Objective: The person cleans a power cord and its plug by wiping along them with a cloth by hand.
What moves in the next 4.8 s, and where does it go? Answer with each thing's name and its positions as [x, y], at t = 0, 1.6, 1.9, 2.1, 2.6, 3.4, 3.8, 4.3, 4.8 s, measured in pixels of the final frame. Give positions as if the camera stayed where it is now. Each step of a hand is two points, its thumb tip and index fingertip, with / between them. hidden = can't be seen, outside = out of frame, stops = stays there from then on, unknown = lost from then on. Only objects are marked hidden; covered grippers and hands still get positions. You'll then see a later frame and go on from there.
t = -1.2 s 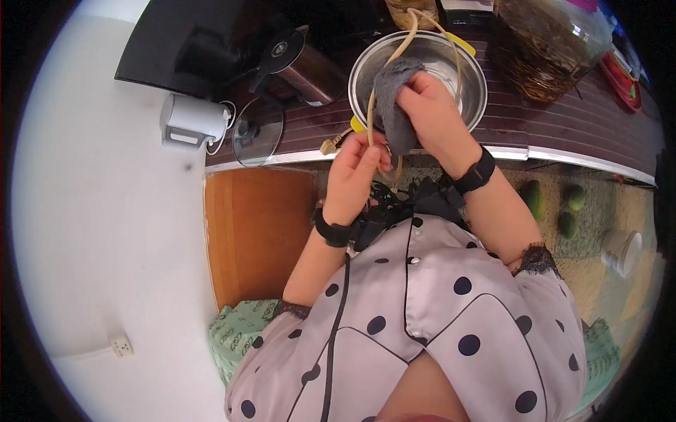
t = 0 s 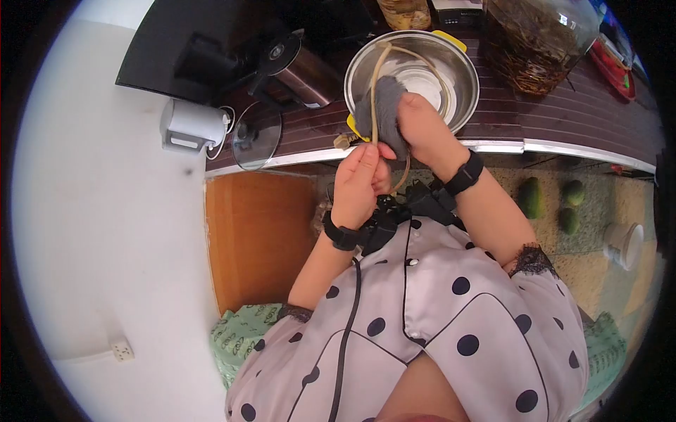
gray cloth: [386, 111] [400, 112] [403, 110] [402, 110] [390, 113] [395, 114] stops
beige power cord with plug: [375, 80] [393, 76] [395, 74] [397, 72] [376, 79] [392, 78] [395, 78] stops
left hand: [373, 146]/[389, 158] [382, 140]/[398, 154] [382, 140]/[399, 151] [385, 141]/[401, 153] [364, 138]/[381, 151] [372, 142]/[390, 155] [375, 144]/[393, 157] unknown
right hand: [387, 99]/[374, 110] [404, 100]/[388, 107] [408, 96]/[392, 104] [407, 98]/[391, 105] [397, 114]/[383, 115] [402, 103]/[387, 111] [404, 105]/[386, 114] stops

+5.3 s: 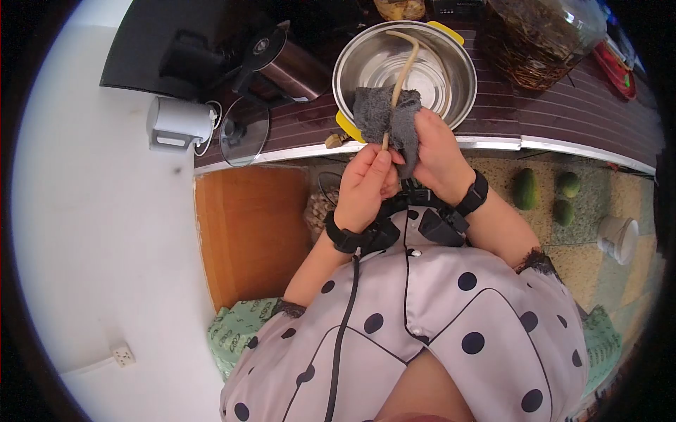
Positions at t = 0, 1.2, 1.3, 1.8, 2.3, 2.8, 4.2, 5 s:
gray cloth: [387, 117] [391, 118] [391, 117] [404, 117] [393, 125] [391, 99] [398, 119] [393, 118]
beige power cord with plug: [401, 77] [386, 83] [386, 82] [418, 77] [410, 75] [391, 112] [415, 77] [402, 74]
right hand: [405, 109]/[390, 117] [405, 120]/[388, 123] [404, 131]/[391, 127] [420, 129]/[410, 119] [405, 142]/[393, 124] [412, 66]/[396, 61] [413, 129]/[404, 113] [419, 108]/[401, 104]

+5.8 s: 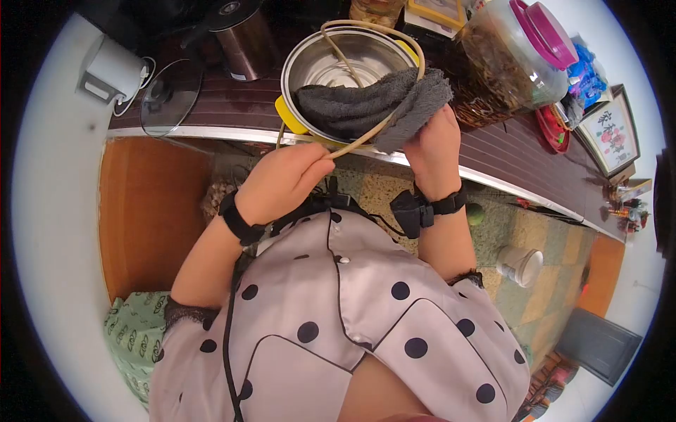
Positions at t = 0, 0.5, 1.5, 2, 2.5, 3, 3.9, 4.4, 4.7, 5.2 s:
gray cloth: [376, 104] [342, 125] [355, 115] [351, 118] [353, 118] [358, 120] [357, 115] [369, 116] [365, 121] [355, 120]
beige power cord with plug: [420, 63] [405, 73] [406, 70] [399, 72] [399, 74] [401, 77] [403, 72] [398, 76] [399, 78] [407, 75]
left hand: [331, 164]/[322, 165] [330, 154]/[323, 155] [348, 160]/[344, 151] [348, 159]/[341, 154] [349, 160]/[343, 154] [347, 168]/[339, 160] [341, 160]/[333, 152] [343, 163]/[335, 154] [342, 165]/[334, 156] [333, 160]/[334, 151]
right hand: [422, 92]/[406, 81] [353, 145]/[348, 132] [381, 119]/[366, 117] [373, 135]/[358, 129] [384, 128]/[369, 126] [388, 124]/[380, 118] [385, 119]/[368, 118] [405, 118]/[393, 110] [409, 120]/[396, 107] [373, 140]/[369, 124]

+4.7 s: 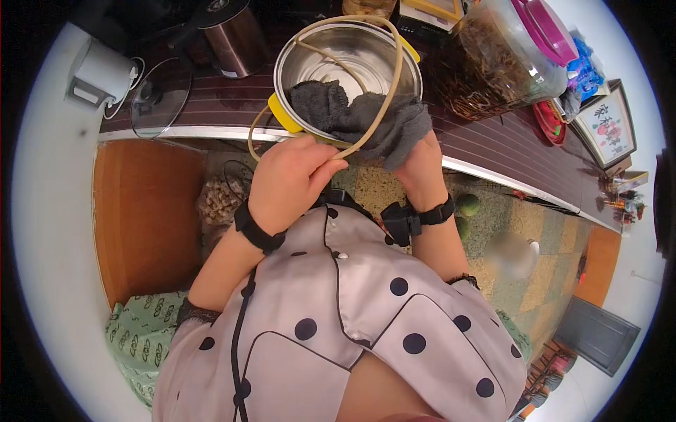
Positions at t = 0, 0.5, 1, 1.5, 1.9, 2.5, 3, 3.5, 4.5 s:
gray cloth: [362, 118] [352, 118] [355, 119] [352, 116] [368, 118] [364, 103] [362, 99] [340, 110] [374, 107]
beige power cord with plug: [397, 74] [406, 71] [399, 69] [394, 69] [401, 67] [391, 57] [416, 52] [401, 58] [383, 59]
left hand: [340, 165]/[331, 156] [330, 160]/[331, 151] [348, 166]/[347, 152] [342, 159]/[341, 145] [346, 153]/[343, 138] [340, 159]/[338, 146] [328, 149]/[333, 137] [326, 148]/[326, 140] [301, 126]/[301, 122]
right hand: [407, 117]/[394, 104] [371, 138]/[366, 122] [385, 119]/[375, 117] [378, 123]/[365, 121] [406, 114]/[392, 101] [403, 88]/[386, 85] [412, 85]/[398, 72] [362, 120]/[348, 112] [399, 107]/[384, 91]

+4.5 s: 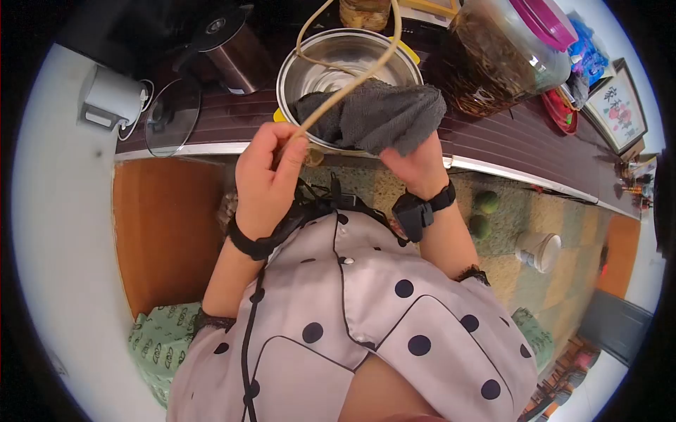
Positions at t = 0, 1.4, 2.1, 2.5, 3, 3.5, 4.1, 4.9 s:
gray cloth: [375, 115] [377, 133] [379, 102] [383, 91] [373, 93] [357, 123] [367, 85] [374, 85]
beige power cord with plug: [374, 68] [391, 54] [384, 44] [394, 44] [388, 43] [375, 50] [382, 87] [395, 102]
left hand: [301, 141]/[301, 137] [322, 143]/[330, 141] [327, 149]/[326, 172] [337, 161]/[330, 181] [338, 165]/[334, 183] [326, 158]/[322, 176] [345, 180]/[336, 195] [350, 200]/[337, 203]
right hand: [399, 112]/[383, 97] [346, 147]/[336, 122] [364, 150]/[354, 128] [376, 143]/[369, 125] [369, 138]/[368, 132] [345, 144]/[341, 125] [385, 101]/[386, 101] [398, 93]/[398, 85]

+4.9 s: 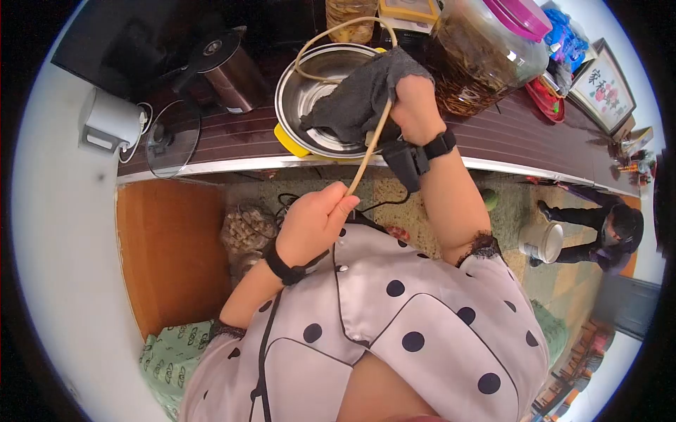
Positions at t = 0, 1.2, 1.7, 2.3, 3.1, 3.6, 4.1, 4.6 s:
gray cloth: [365, 95] [378, 100] [350, 152] [360, 141] [387, 128] [410, 92] [394, 120] [384, 96]
beige power cord with plug: [386, 109] [386, 89] [352, 66] [361, 59] [396, 54] [439, 93] [355, 62] [394, 96]
left hand: [352, 202]/[341, 207] [333, 182]/[340, 181] [328, 169]/[338, 173] [342, 177]/[348, 185] [377, 207]/[374, 203] [372, 209]/[360, 228] [322, 163]/[331, 193] [344, 178]/[348, 168]
right hand: [388, 100]/[387, 93] [388, 112]/[386, 85] [335, 158]/[327, 133] [341, 152]/[336, 135] [380, 133]/[378, 108] [451, 65]/[436, 60] [403, 102]/[389, 89] [406, 100]/[399, 74]

